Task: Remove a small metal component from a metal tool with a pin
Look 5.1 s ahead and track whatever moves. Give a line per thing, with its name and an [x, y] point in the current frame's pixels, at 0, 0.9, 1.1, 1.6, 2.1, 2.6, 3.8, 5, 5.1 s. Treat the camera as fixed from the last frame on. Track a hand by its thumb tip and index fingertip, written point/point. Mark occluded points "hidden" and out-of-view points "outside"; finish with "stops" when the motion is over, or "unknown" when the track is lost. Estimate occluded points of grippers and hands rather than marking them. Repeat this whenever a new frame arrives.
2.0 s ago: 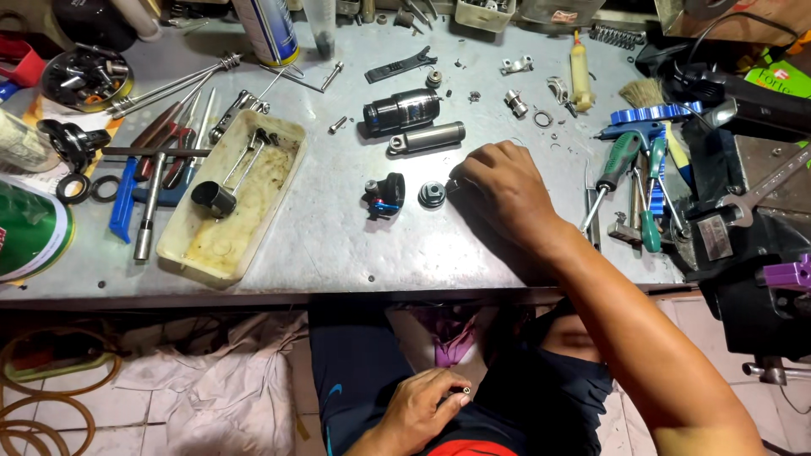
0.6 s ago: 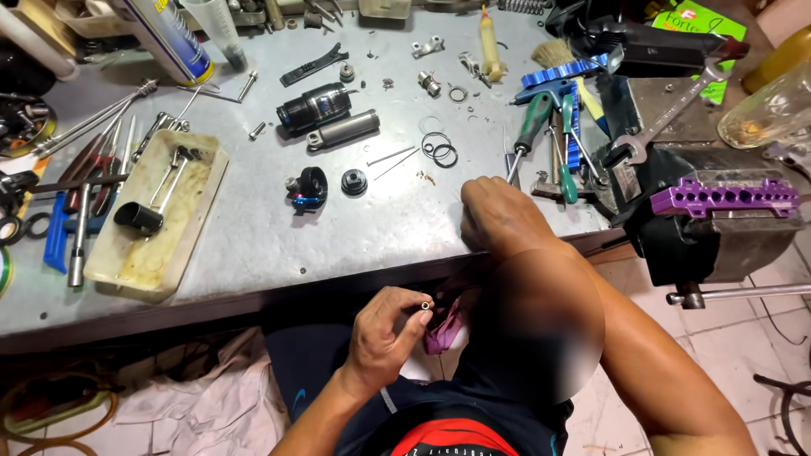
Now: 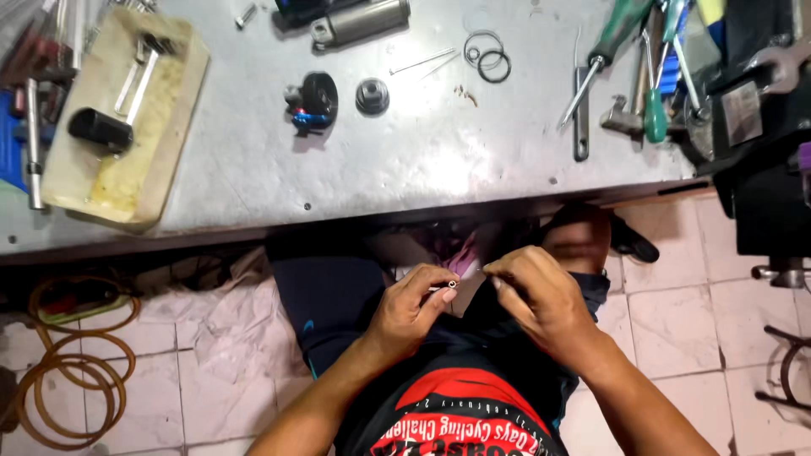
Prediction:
small metal tube shaft: [446, 286] [461, 308] [460, 311] [462, 313] [463, 313] [462, 312] [458, 320] [456, 240] [458, 226]
thin wire pin with loop end: [479, 270] [476, 308] [474, 314] [473, 313] [471, 313] [469, 312] [467, 322] [487, 280] [490, 276]
left hand: [451, 290]/[456, 276] [462, 312]/[467, 301] [462, 313]/[469, 302] [465, 317]/[472, 306] [466, 316]/[470, 306] [463, 316]/[466, 308] [460, 321]/[465, 314] [457, 233]/[462, 224] [457, 217]/[464, 209]
right hand: [495, 274]/[486, 265] [495, 319]/[487, 312] [493, 321]/[486, 317] [491, 324]/[490, 326] [486, 328]/[484, 322] [480, 330]/[479, 320] [482, 337]/[488, 338] [510, 304]/[503, 288] [510, 300]/[505, 282]

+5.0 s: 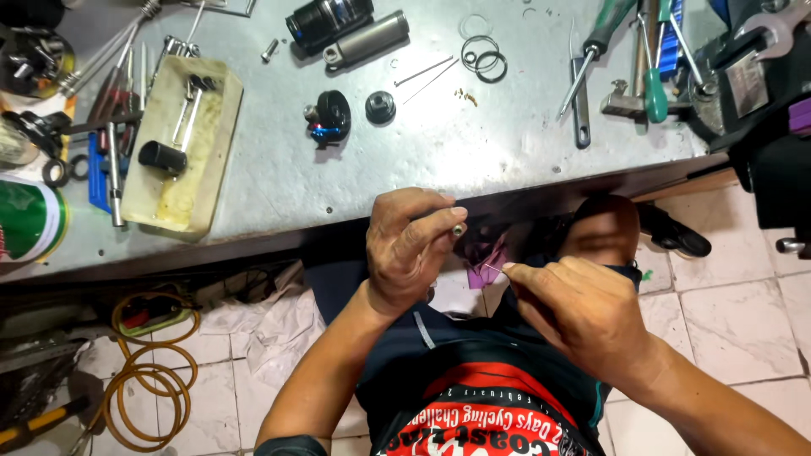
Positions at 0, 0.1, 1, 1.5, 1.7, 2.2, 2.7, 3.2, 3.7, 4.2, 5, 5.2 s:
small metal tube shaft: [457, 229] [457, 216] [479, 254] [468, 309] [469, 315] [475, 316] stops
thin wire pin with loop end: [494, 267] [496, 264] [499, 254] [479, 308] [479, 313] stops
left hand: [458, 224]/[460, 214] [457, 209]/[460, 200] [480, 254]/[480, 241] [471, 310]/[473, 301] [472, 315]/[474, 307] [476, 316]/[480, 309] stops
right hand: [517, 289]/[509, 274] [518, 286]/[511, 268] [524, 270]/[512, 260] [501, 315]/[489, 311] [498, 322]/[489, 319] [499, 328]/[497, 327] [492, 329]/[502, 334] [492, 325]/[505, 331] [504, 329]/[510, 332] [506, 325]/[508, 327] [502, 326]/[500, 326] [499, 326]/[497, 324]

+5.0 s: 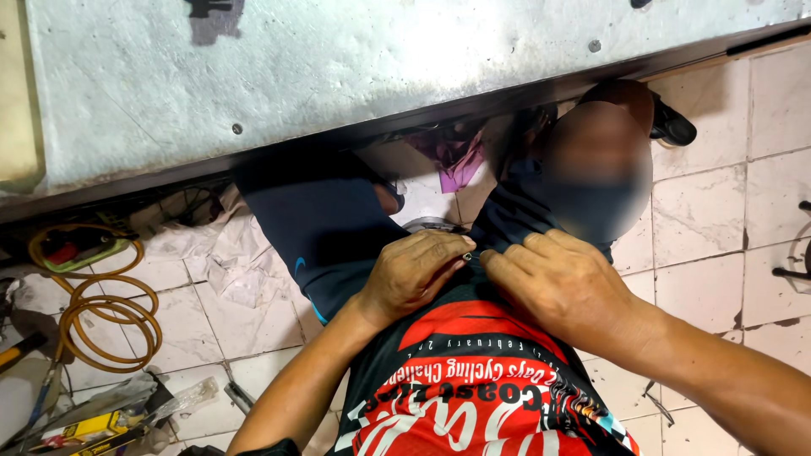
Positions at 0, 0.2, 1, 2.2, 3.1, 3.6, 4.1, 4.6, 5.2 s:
small metal tube shaft: [466, 256] [465, 255] [465, 256] [472, 268] [467, 265] [467, 261] [460, 257] [453, 245] [460, 154]
thin wire pin with loop end: [476, 255] [474, 254] hidden hidden hidden [477, 265] [478, 258] [489, 249] [544, 190]
left hand: [469, 259]/[476, 247] [466, 258]/[474, 248] [467, 259]/[470, 252] [474, 269]/[481, 263] [465, 268]/[474, 259] [469, 264]/[477, 255] [463, 258]/[468, 248] [457, 247]/[458, 231] [460, 143]/[458, 131]
right hand: [497, 270]/[493, 267] [494, 270]/[488, 265] [484, 277]/[488, 273] [493, 274]/[499, 279] [485, 282]/[485, 274] [492, 278]/[490, 273] [499, 274]/[495, 267] [515, 269]/[504, 254] [572, 221]/[579, 200]

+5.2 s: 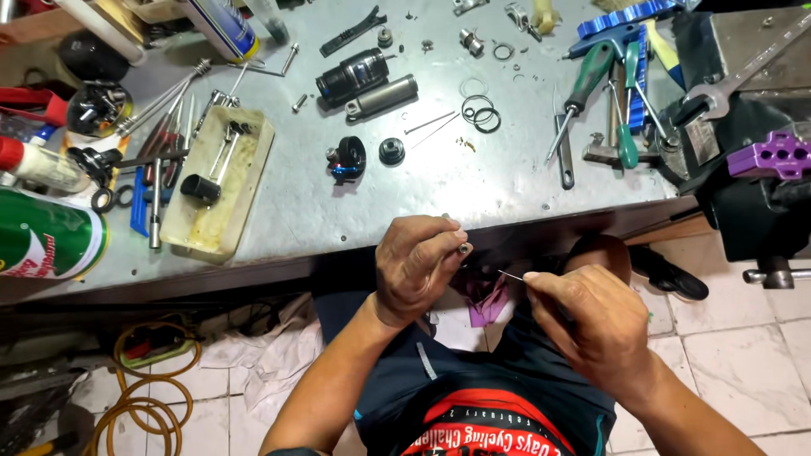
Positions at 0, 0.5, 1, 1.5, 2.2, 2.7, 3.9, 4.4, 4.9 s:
small metal tube shaft: [463, 248] [448, 223] [446, 216] [446, 216] hidden hidden [449, 190] [433, 185] [436, 184]
thin wire pin with loop end: [512, 275] [475, 228] [477, 213] [476, 210] hidden hidden [477, 186] [476, 178] [504, 150]
left hand: [463, 245]/[461, 237] [457, 214]/[457, 206] [458, 208]/[457, 202] [458, 205]/[456, 201] [452, 198]/[452, 197] [445, 183]/[443, 185] [472, 186]/[469, 179] [455, 182]/[450, 180] [448, 181]/[451, 178]
right hand: [531, 295]/[530, 279] [493, 245]/[488, 234] [481, 227]/[477, 223] [479, 225]/[476, 223] [480, 207]/[469, 201] [481, 203]/[459, 189] [497, 193]/[488, 186] [499, 187]/[491, 178] [523, 157]/[518, 152]

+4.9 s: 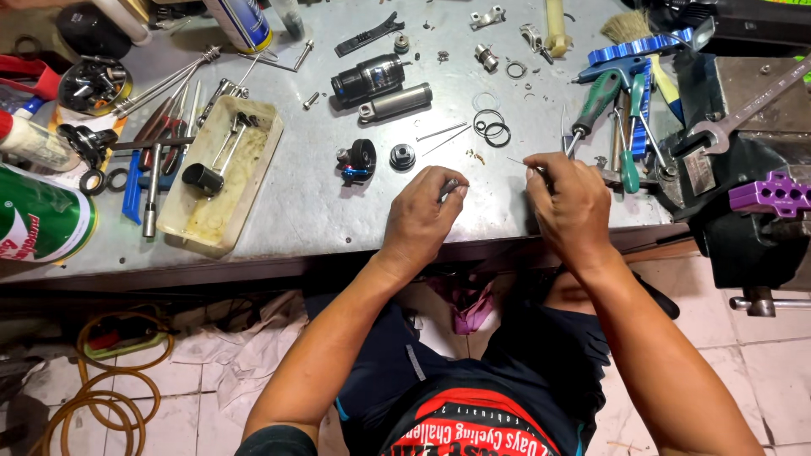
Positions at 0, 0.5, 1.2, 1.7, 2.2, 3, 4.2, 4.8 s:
right hand: [533, 169]/[528, 164] [532, 167]/[533, 159] [484, 182]/[486, 190] [486, 179]/[489, 184] [476, 190]/[478, 189] [480, 190]/[484, 192] [473, 190]/[474, 187] [481, 188]/[477, 184]

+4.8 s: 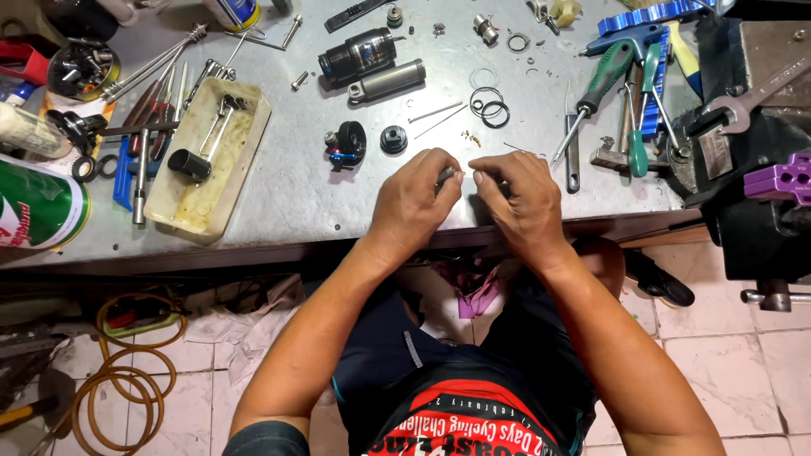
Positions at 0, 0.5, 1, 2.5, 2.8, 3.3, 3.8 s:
small metal tube shaft: [445, 175] hidden hidden [347, 185] stops
dark wooden drawer: hidden hidden hidden [310, 254] [308, 258] [280, 365] [267, 366]
left hand: [457, 173]/[455, 171] [443, 166]/[438, 161] [373, 192]/[372, 185] [388, 267]/[391, 264] [377, 271]/[384, 259] [377, 350]/[391, 348] [367, 379]/[376, 383]
right hand: [475, 170]/[471, 166] [496, 164]/[492, 154] [484, 170]/[478, 164] [605, 284]/[626, 280] [609, 285]/[634, 284] [605, 286]/[620, 278] [559, 273]/[563, 260]

